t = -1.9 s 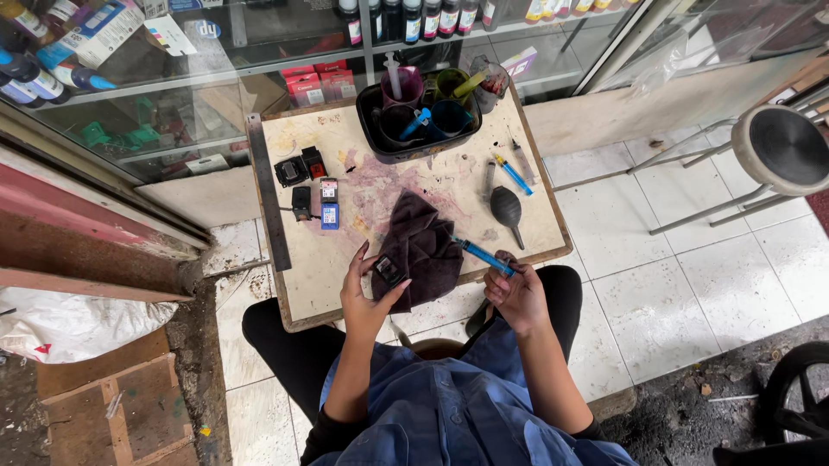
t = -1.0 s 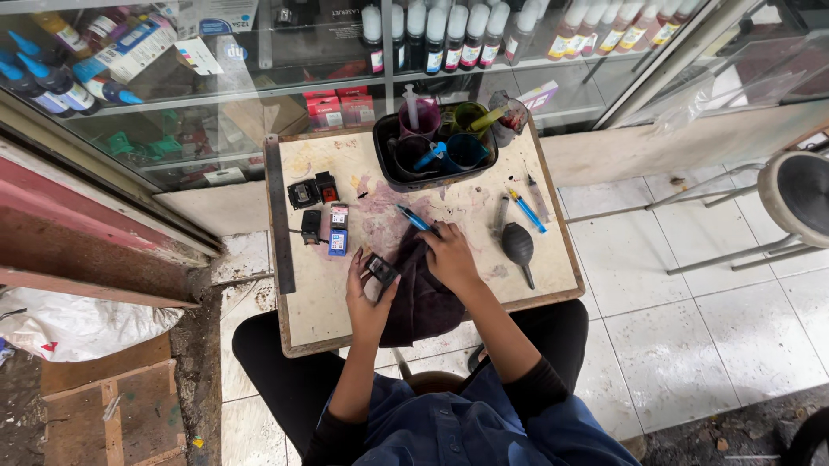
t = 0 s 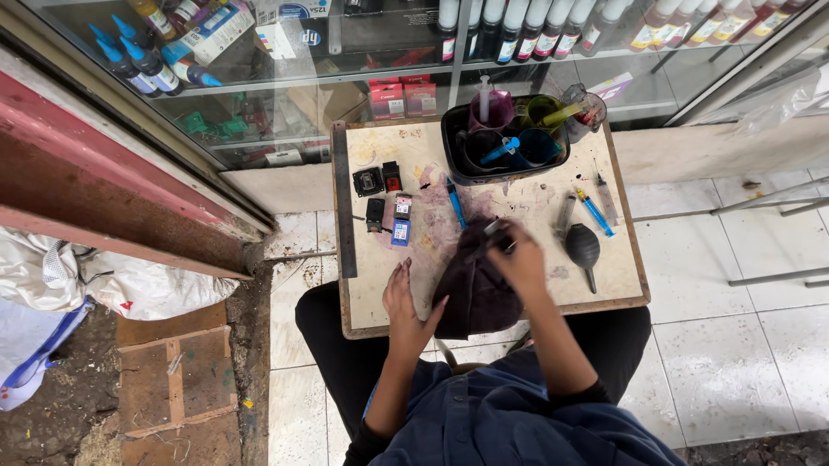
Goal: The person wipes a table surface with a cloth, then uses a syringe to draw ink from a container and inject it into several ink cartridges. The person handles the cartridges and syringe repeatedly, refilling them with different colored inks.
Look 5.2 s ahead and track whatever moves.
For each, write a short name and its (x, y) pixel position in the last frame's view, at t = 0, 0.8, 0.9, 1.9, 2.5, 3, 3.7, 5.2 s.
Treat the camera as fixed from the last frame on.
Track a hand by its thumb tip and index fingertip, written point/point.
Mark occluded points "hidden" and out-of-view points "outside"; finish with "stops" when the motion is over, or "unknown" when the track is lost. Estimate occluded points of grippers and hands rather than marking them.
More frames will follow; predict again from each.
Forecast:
dark purple cloth: (477, 285) (477, 285) (477, 285) (495, 259) (514, 285) (507, 278) (514, 275) (514, 275)
blue syringe with dark tip: (456, 205) (456, 205) (456, 205) (456, 205) (456, 205) (456, 205) (573, 190) (540, 193)
black ink cartridge: (499, 234) (413, 168) stops
blue syringe with yellow tip: (595, 212) (595, 212) (595, 212) (595, 212) (595, 212) (595, 212) hidden (585, 180)
left hand: (445, 300)/(403, 263) (424, 309)/(412, 288) (420, 308)/(408, 288) (467, 303)/(455, 283) (363, 279)/(333, 274) (362, 279)/(331, 273) (406, 286)/(407, 273) (409, 286)/(407, 271)
right hand: (489, 251)/(501, 232) (415, 184)/(411, 154) (441, 194)/(444, 173) (499, 228)/(508, 193) (511, 257)/(505, 221) (468, 223)/(487, 205) (563, 206)/(581, 205) (566, 192)/(592, 200)

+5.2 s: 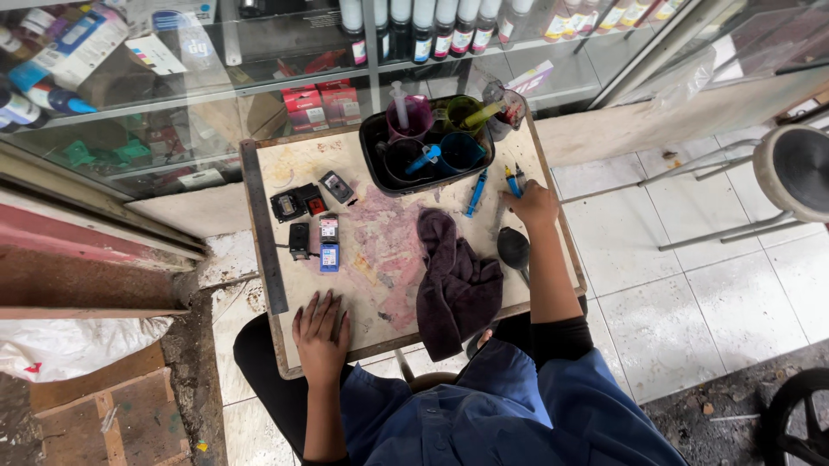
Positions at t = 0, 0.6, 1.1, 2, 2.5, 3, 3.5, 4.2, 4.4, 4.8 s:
dark purple cloth: (455, 285) (455, 285) (455, 285) (443, 291) (470, 306) (698, 330) (549, 211) (546, 198) (545, 205) (546, 214)
blue syringe with yellow tip: (512, 183) (511, 172) (493, 230) (449, 243) stops
clear syringe: (522, 176) (517, 167) (493, 177) (461, 190) stops
left hand: (345, 313)/(340, 299) (344, 313)/(339, 299) (343, 313)/(339, 299) (345, 312)/(341, 300) (434, 284)/(449, 251) (512, 259)/(541, 244) (515, 294)/(527, 280) (441, 304)/(453, 299) (348, 309)/(356, 299) (292, 319)/(266, 313)
right hand: (498, 192)/(524, 196) (489, 181)/(511, 179) (482, 239)/(508, 237) (432, 253)/(442, 241) (495, 325)/(493, 321) (793, 311)/(804, 282) (506, 186)/(514, 181) (523, 193)/(507, 169) (526, 204)/(506, 183) (528, 210)/(511, 189)

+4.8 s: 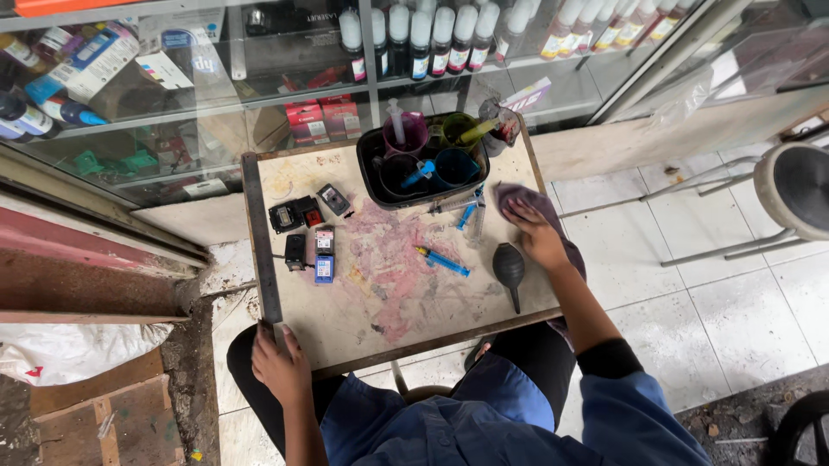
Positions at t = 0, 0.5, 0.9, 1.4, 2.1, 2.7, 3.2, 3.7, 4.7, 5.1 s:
dark purple cloth: (540, 230) (611, 283) (487, 297) (404, 293) (403, 286) (401, 286) (400, 294) (408, 288) (407, 295) (416, 296)
right hand: (523, 226)/(506, 205) (642, 278)/(642, 258) (522, 289)/(516, 273) (375, 248)/(366, 216) (363, 230)/(352, 209) (357, 237)/(339, 213) (362, 236)/(343, 231) (371, 238)/(356, 218) (377, 239)/(358, 243) (394, 240)/(379, 242)

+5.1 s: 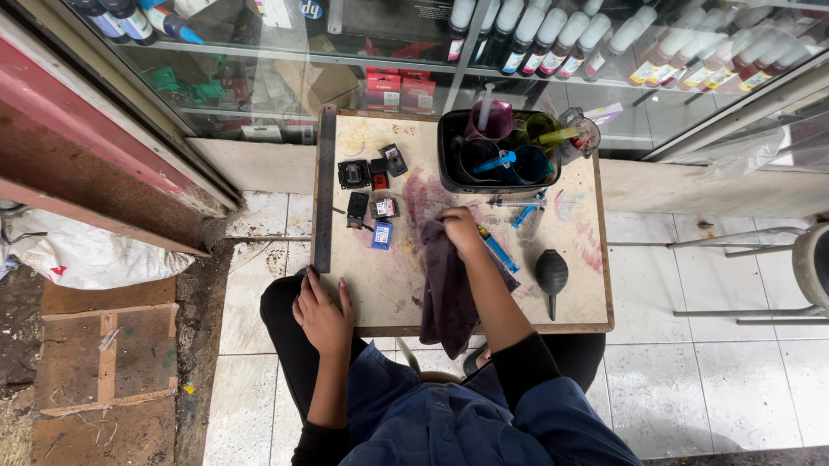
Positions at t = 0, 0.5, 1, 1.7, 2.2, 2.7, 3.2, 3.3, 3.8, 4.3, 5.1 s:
dark purple cloth: (453, 282) (447, 265) (445, 266) (419, 281) (425, 289) (430, 298) (435, 298) (438, 309) (499, 341) (617, 283) (601, 266)
left hand: (341, 279)/(309, 269) (341, 279)/(309, 269) (341, 279)/(309, 269) (342, 279)/(310, 269) (343, 280)/(310, 268) (342, 279)/(309, 267) (343, 280)/(310, 268) (344, 280)/(310, 267) (342, 281)/(309, 269) (343, 283)/(311, 272) (374, 271)/(344, 248)
right hand: (446, 224)/(432, 222) (460, 205)/(452, 196) (480, 214)/(488, 221) (411, 242)/(427, 196) (413, 241)/(407, 221) (430, 256)/(422, 234) (428, 266)/(414, 241) (430, 280)/(413, 262) (522, 317)/(512, 307) (638, 242)/(631, 233) (564, 271)/(567, 262)

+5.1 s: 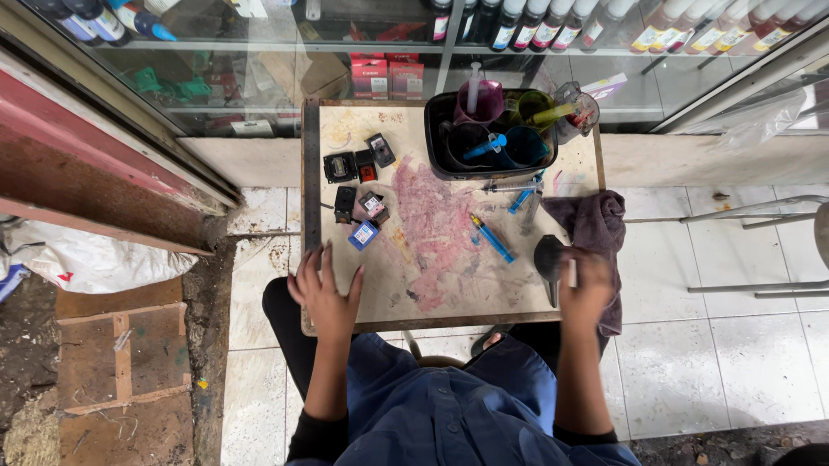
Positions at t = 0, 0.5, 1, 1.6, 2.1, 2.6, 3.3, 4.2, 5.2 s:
blue syringe with yellow tip: (492, 239) (491, 252) (497, 263) (487, 263) (477, 244) (477, 225) (470, 224) (500, 278) (472, 301)
ink cartridge with blue label: (363, 234) (360, 246) (343, 258) (324, 265) (336, 260) (341, 260) (358, 240) stops
black cartridge refill clip: (339, 167) (339, 167) (339, 167) (339, 167) (339, 167) (339, 167) (339, 167) (342, 167) (422, 274)
left hand: (362, 268)/(329, 245) (366, 254)/(350, 241) (326, 262)/(328, 255) (308, 270)/(316, 265) (334, 273)/(333, 262) (338, 270)/(336, 258) (362, 255)/(349, 236) (351, 180)/(336, 148) (404, 259)/(428, 248)
right hand: (561, 257)/(564, 249) (492, 256)/(495, 248) (502, 266)/(496, 262) (487, 270)/(492, 261) (478, 251)/(488, 240) (543, 215)/(552, 209) (469, 247)/(480, 224) (507, 294)/(500, 283) (474, 309)/(472, 288)

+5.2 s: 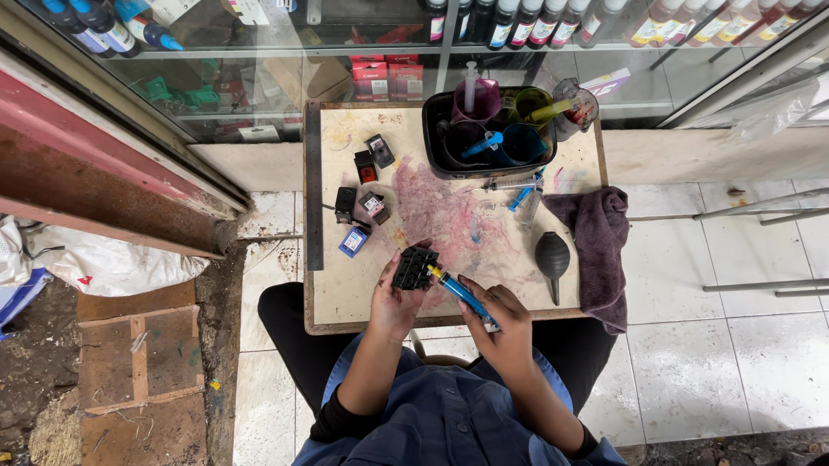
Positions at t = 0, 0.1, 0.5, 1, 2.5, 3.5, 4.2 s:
blue syringe with yellow tip: (460, 293) (457, 297) (452, 306) (451, 306) (461, 320) (452, 294) (449, 292)
black cartridge refill clip: (414, 268) (416, 270) (418, 272) (419, 270) (394, 270) (428, 282) (430, 281)
left hand: (396, 253)/(420, 243) (401, 256)/(421, 247) (406, 260)/(425, 250) (407, 263)/(423, 253) (381, 260)/(401, 246) (422, 273)/(436, 259) (427, 273)/(437, 254)
right hand: (461, 300)/(459, 279) (460, 304)/(457, 284) (453, 311)/(450, 294) (453, 310)/(448, 293) (461, 308)/(440, 281) (445, 289)/(444, 281) (442, 288)/(445, 281)

